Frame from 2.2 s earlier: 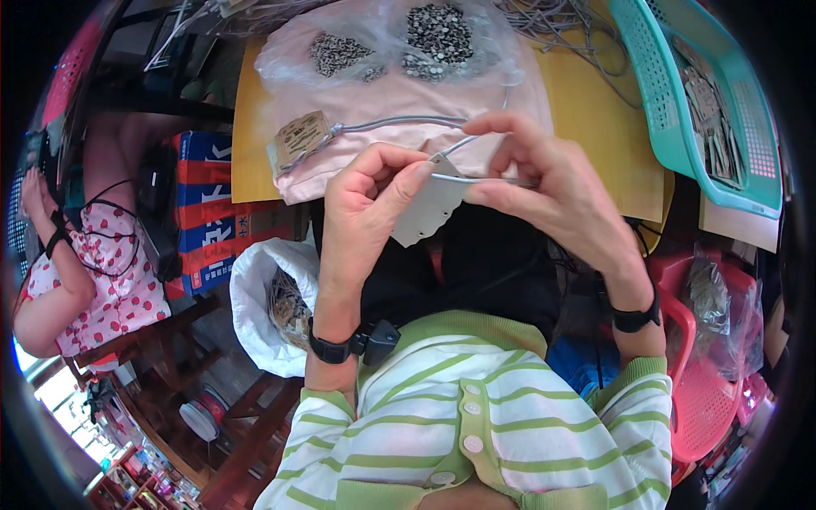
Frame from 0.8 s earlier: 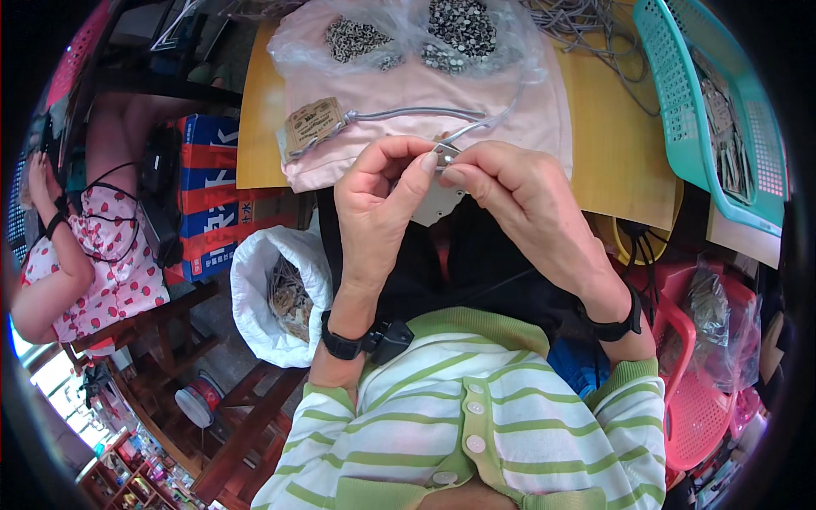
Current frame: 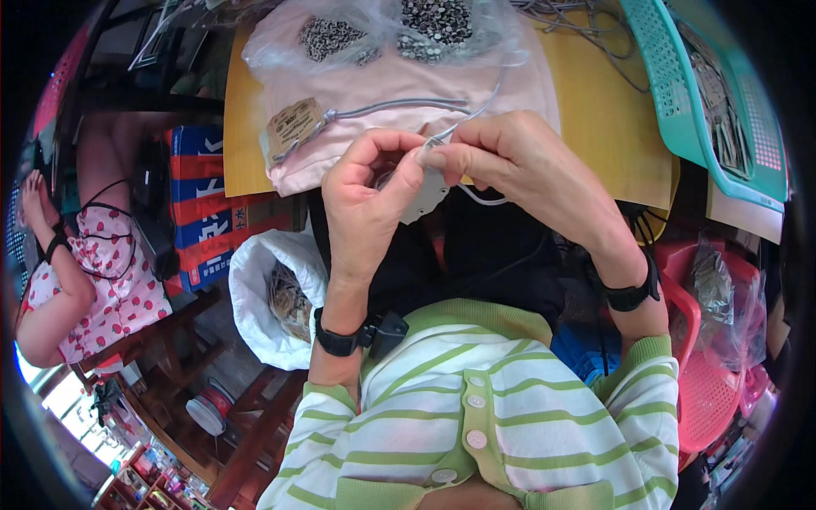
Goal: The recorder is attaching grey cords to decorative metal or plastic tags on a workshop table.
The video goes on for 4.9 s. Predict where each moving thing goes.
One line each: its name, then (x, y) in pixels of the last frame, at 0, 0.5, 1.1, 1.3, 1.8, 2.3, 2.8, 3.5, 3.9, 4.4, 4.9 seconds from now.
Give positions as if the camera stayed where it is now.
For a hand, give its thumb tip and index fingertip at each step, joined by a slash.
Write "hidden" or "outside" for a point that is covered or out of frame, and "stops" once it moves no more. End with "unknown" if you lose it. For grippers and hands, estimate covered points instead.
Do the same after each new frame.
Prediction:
grey perforated tag: (427, 191) (422, 191) (425, 191) (424, 191) (424, 174) (433, 172) (431, 170) (432, 171) (435, 190) (453, 202) (401, 185)
grey cord: (449, 131) (451, 118) (461, 114) (460, 115) (434, 149) (464, 206) (472, 215) (450, 208) (455, 216) (471, 143) (422, 203)
left hand: (420, 155)/(418, 141) (412, 145)/(410, 131) (421, 148)/(418, 133) (420, 149)/(414, 134) (421, 163)/(419, 145) (417, 157)/(421, 143) (417, 146)/(412, 137) (423, 147)/(417, 131) (425, 166)/(421, 152) (447, 184)/(443, 167) (373, 156)/(370, 141)
right hand: (444, 159)/(460, 171) (446, 154)/(451, 144) (449, 152)/(458, 149) (446, 156)/(457, 149) (454, 148)/(450, 140) (448, 138)/(440, 140) (458, 142)/(447, 135) (475, 220)/(482, 199) (471, 186)/(478, 162) (471, 183)/(477, 170) (455, 260)/(447, 231)

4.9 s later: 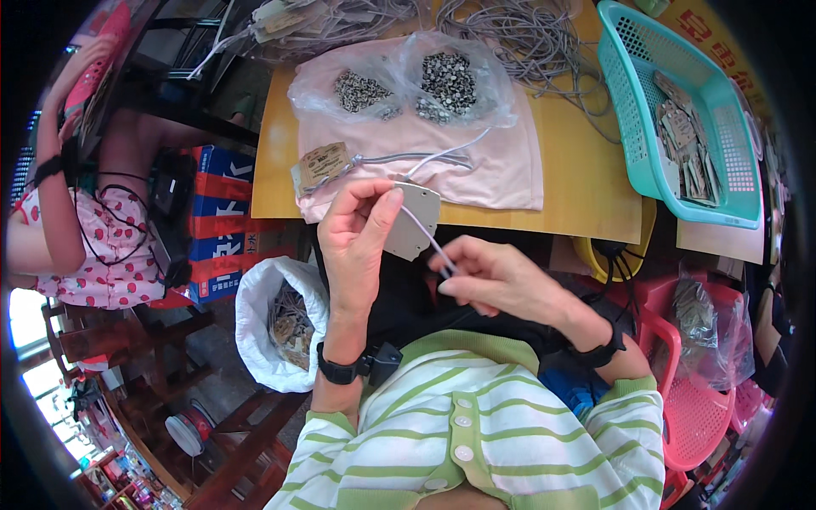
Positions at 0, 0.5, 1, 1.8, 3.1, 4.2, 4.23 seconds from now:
grey perforated tag: (413, 221) (415, 216) (436, 191) (460, 184) (443, 197) (456, 200) (456, 201)
grey cord: (428, 237) (523, 153) (492, 197) (473, 167) (474, 228) (474, 241) (474, 242)
left hand: (394, 196)/(391, 184) (402, 178)/(399, 168) (428, 159)/(427, 153) (456, 154)/(457, 145) (438, 179)/(436, 167) (444, 182)/(440, 171) (444, 182)/(440, 172)
right hand: (452, 286)/(446, 264) (642, 147)/(634, 134) (513, 131)/(502, 129) (483, 164)/(490, 166) (463, 169)/(457, 161) (465, 173)/(464, 173) (464, 172)/(464, 172)

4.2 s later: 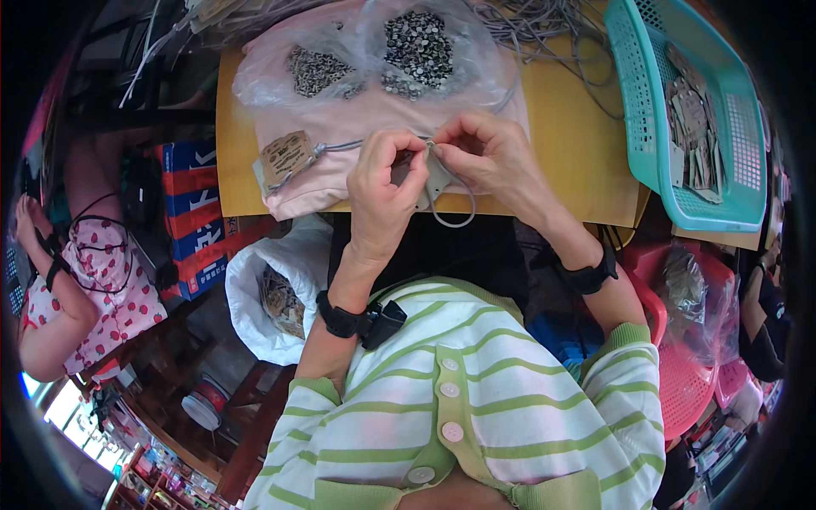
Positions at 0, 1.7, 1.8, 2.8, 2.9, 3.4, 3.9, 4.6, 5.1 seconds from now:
grey perforated tag: (435, 178) (428, 188) (430, 188) (446, 191) (444, 191) (444, 197) (463, 237) (459, 277) (459, 209)
grey cord: (455, 224) (456, 224) (456, 224) (456, 233) (457, 233) (461, 142) (509, 133) (594, 166) (472, 171)
left hand: (421, 158)/(415, 148) (423, 156)/(417, 149) (421, 154)/(416, 145) (432, 177)/(439, 164) (432, 175)/(438, 162) (432, 180)/(432, 166) (456, 235)/(456, 182) (457, 280)/(468, 238) (436, 234)/(450, 218)
right hand: (443, 148)/(443, 147) (441, 152)/(442, 144) (442, 150)/(442, 143) (461, 167)/(458, 159) (461, 167)/(457, 157) (495, 96)/(481, 104) (601, 39)/(589, 41) (726, 61)/(729, 72) (487, 190)/(473, 191)

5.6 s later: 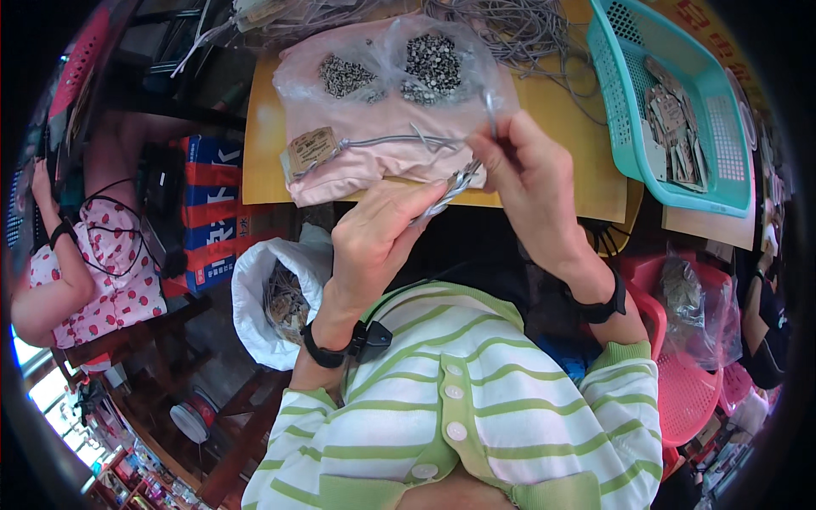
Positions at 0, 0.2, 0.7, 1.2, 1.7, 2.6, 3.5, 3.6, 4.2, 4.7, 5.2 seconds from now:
grey perforated tag: (442, 200) (432, 207) (383, 205) (405, 198) (384, 242) (382, 274) (374, 256) (390, 222) (417, 226) (376, 234) (382, 237)
grey cord: (469, 168) (469, 178) (453, 181) (456, 181) (430, 172) (448, 195) (401, 188) (419, 194) (451, 197) (363, 185) (388, 185)
left hand: (427, 212)/(438, 187) (426, 214)/(433, 187) (392, 221)/(389, 185) (419, 227)/(416, 172) (392, 218)/(398, 203) (414, 229)/(431, 253) (402, 218)/(423, 199) (417, 223)/(430, 193) (451, 230)/(448, 215) (378, 200)/(378, 175) (386, 197)/(386, 174)
right hand: (471, 146)/(481, 149) (481, 143)/(487, 141) (493, 186)/(488, 159) (479, 184)/(474, 163) (484, 156)/(482, 146) (489, 167)/(484, 153) (454, 226)/(458, 218) (449, 246)/(458, 243) (456, 212)/(452, 189) (384, 181)/(392, 171) (392, 201)/(384, 178)

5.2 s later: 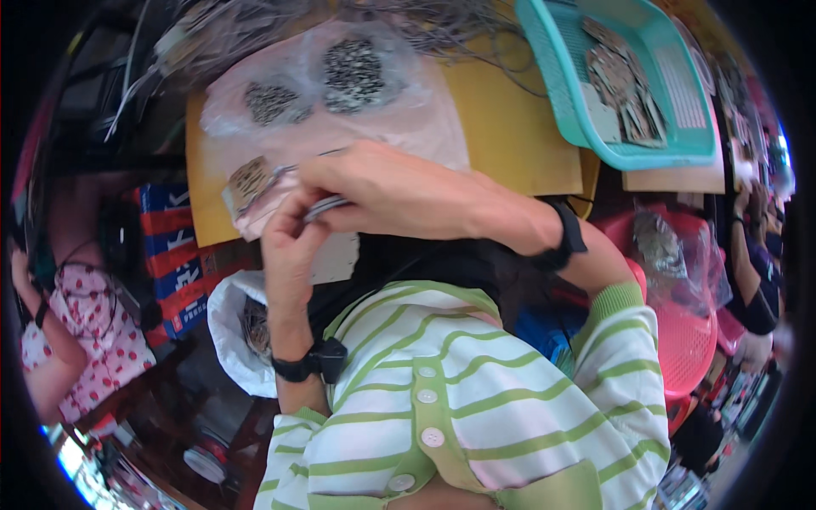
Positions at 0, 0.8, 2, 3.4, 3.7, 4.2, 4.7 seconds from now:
grey perforated tag: (333, 256) (358, 242) (366, 228) (335, 246) (345, 250) (362, 250) (351, 256)
grey cord: (326, 205) (359, 204) (350, 178) hidden (344, 191) (360, 186) (354, 200)
left hand: (329, 216)/(325, 193) (360, 211)/(360, 201) (341, 189)/(334, 178) (293, 199)/(309, 178) (331, 197)/(330, 189) (348, 195)/(342, 208) (347, 202)/(340, 209)
right hand: (330, 223)/(319, 200) (386, 197)/(404, 234) (362, 207)/(367, 187) (363, 212)/(364, 199) (365, 217)/(374, 201) (374, 210)/(392, 204) (392, 211)/(388, 203)

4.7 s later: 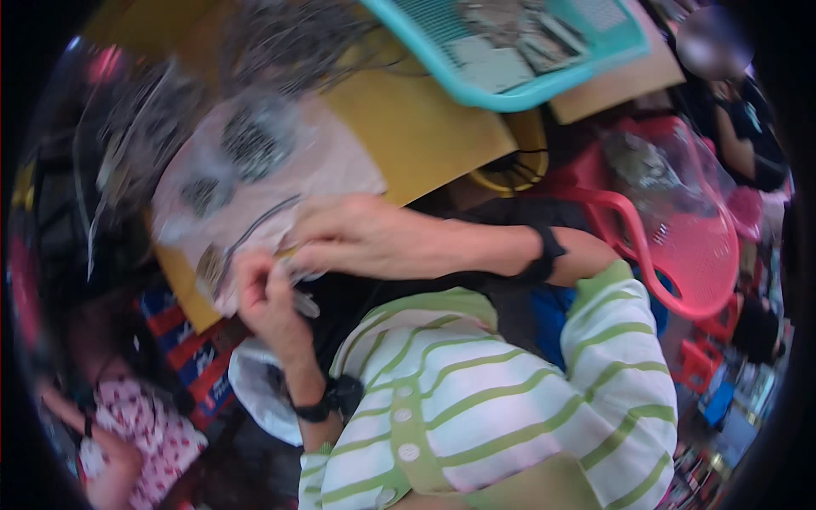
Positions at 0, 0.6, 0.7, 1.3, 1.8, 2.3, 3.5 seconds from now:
grey perforated tag: (303, 303) (299, 321) (296, 328) (248, 385) hidden hidden hidden
grey cord: (283, 258) (307, 252) (305, 251) (215, 335) hidden hidden hidden
left hand: (283, 259)/(280, 267) (287, 256)/(323, 266) (286, 260)/(320, 276) (228, 373)/(228, 375) (261, 360)/(261, 358) (470, 311)/(483, 289) (519, 279)/(534, 265)
right hand: (309, 258)/(311, 249) (302, 206)/(354, 230) (302, 201)/(353, 226) (393, 212)/(382, 192) unknown

